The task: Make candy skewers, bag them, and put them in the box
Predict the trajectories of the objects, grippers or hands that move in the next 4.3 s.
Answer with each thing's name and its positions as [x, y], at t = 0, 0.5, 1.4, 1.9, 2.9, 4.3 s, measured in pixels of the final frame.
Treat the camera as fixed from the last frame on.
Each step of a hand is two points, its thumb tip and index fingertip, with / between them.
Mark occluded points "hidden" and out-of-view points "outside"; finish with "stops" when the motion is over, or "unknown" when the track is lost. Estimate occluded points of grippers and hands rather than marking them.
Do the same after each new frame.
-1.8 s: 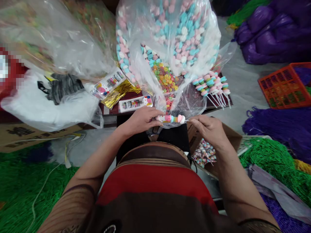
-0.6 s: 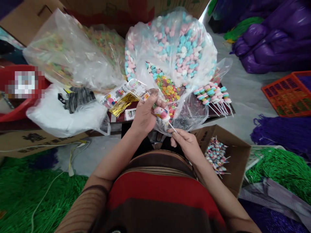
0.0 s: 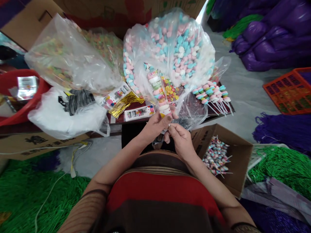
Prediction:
pastel marshmallow candy skewer: [162, 104] [163, 101] [158, 104] [179, 115] [170, 108] [115, 101]
clear printed candy sleeve: [158, 93] [161, 96] [158, 100] [182, 113] [172, 105] [113, 97]
left hand: [172, 113]/[172, 114] [171, 121]/[163, 127] [170, 117]/[175, 121] [173, 125]/[169, 125] [164, 119]/[160, 125] [118, 104]/[122, 111]
right hand: [170, 127]/[163, 129] [170, 124]/[166, 128] [178, 122]/[174, 123] [172, 114]/[175, 112] [163, 106]/[168, 107] [137, 100]/[138, 100]

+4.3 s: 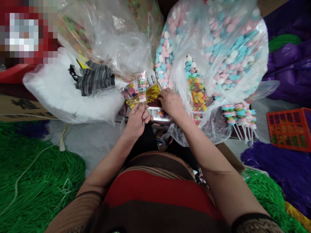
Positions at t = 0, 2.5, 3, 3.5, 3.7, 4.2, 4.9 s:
pastel marshmallow candy skewer: [142, 93] [164, 95] [172, 98] [179, 101] [174, 96] [181, 92] [177, 96]
clear printed candy sleeve: [142, 87] [166, 91] [175, 91] [182, 95] [176, 91] [185, 86] [177, 90]
gold twist tie: hidden [162, 106] [159, 107] [170, 115] [168, 108] [172, 108] [177, 113]
right hand: [161, 96]/[160, 95] [165, 108]/[163, 112] [164, 109]/[167, 115] [170, 111]/[170, 115] [170, 107]/[170, 112] [173, 106]/[172, 110] [185, 110]/[181, 112]

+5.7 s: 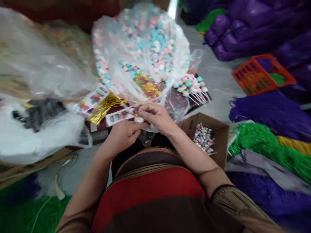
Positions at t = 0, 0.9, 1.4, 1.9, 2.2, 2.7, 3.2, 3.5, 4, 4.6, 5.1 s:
clear printed candy sleeve: [120, 116] [120, 116] [131, 112] [141, 110] [150, 115] [151, 120] [152, 119] [152, 120] [154, 120] [144, 110] [141, 108]
left hand: [139, 128]/[148, 127] [127, 113]/[125, 112] [124, 108]/[124, 110] [142, 113]/[143, 113] [147, 118]/[147, 116] [152, 122]/[151, 118] [150, 117]/[145, 125] [150, 116]/[142, 127] [152, 119]/[148, 126] [142, 113]/[143, 115] [137, 111]/[137, 112]
right hand: [137, 112]/[139, 114] [192, 119]/[188, 116] [164, 123]/[158, 124] [142, 111]/[142, 106] [152, 113]/[152, 109] [153, 117]/[161, 126] [154, 116]/[157, 121] [154, 116]/[155, 117] [157, 110]/[161, 121] [187, 91]/[183, 94] [203, 87]/[199, 92]

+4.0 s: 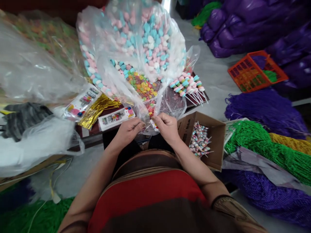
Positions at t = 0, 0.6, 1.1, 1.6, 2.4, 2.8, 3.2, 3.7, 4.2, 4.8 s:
clear printed candy sleeve: [149, 124] [143, 110] [137, 107] [121, 110] [121, 111] [125, 116] [125, 119] [134, 122] [132, 122] [126, 126]
pastel marshmallow candy skewer: hidden hidden [188, 83] [176, 88] [165, 109] [163, 114] [166, 114] [145, 95] [144, 92] [140, 111]
left hand: [146, 123]/[142, 130] [136, 118]/[138, 119] [130, 115]/[131, 115] [126, 114]/[128, 113] [129, 115]/[132, 116] [131, 118]/[134, 118] [133, 119]/[137, 118] [139, 121]/[142, 120] [139, 121]/[142, 119] [135, 119]/[136, 117]
right hand: [151, 115]/[157, 125] [183, 93]/[180, 95] [199, 88]/[196, 92] [189, 100]/[189, 98] [182, 115]/[181, 112] [183, 117]/[180, 115] [187, 115]/[186, 113] [163, 114]/[160, 112] [160, 112]/[157, 111] [155, 122]/[152, 122]

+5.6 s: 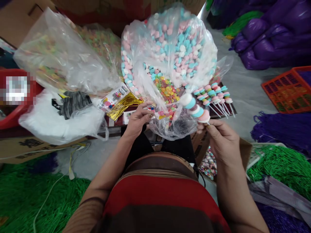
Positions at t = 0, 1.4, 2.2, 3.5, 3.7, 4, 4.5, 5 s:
clear printed candy sleeve: [158, 113] [156, 114] [159, 120] [162, 124] [161, 120] [161, 118] [177, 108] [179, 56]
pastel marshmallow candy skewer: [195, 109] hidden [187, 121] [177, 126] [174, 123] [173, 122] [179, 115] [181, 112]
left hand: [152, 116]/[152, 114] [150, 116]/[148, 115] [151, 119]/[150, 119] [160, 123]/[159, 122] [160, 119]/[159, 119] [159, 116]/[159, 117] [179, 107]/[177, 95] [231, 105]/[211, 80]

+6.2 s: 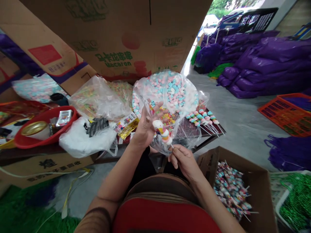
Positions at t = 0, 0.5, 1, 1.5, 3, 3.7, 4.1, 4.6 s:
clear printed candy sleeve: [152, 115] [146, 119] [146, 118] [178, 108] [141, 121] [143, 119] [149, 122] [150, 126]
pastel marshmallow candy skewer: [164, 133] [165, 134] [166, 135] [177, 132] [156, 131] [156, 129] [158, 135] [156, 133]
left hand: [149, 118]/[159, 104] [156, 114]/[162, 114] [175, 127]/[169, 124] [177, 145]/[174, 118] [158, 121]/[156, 123] [154, 129]/[158, 120] [161, 121]/[159, 129] [148, 116]/[154, 116]
right hand: [173, 147]/[169, 150] [176, 148]/[171, 152] [179, 152]/[172, 151] [184, 154]/[177, 149] [168, 146]/[164, 150] [171, 150]/[166, 150] [167, 150]/[163, 148] [167, 151]/[162, 152]

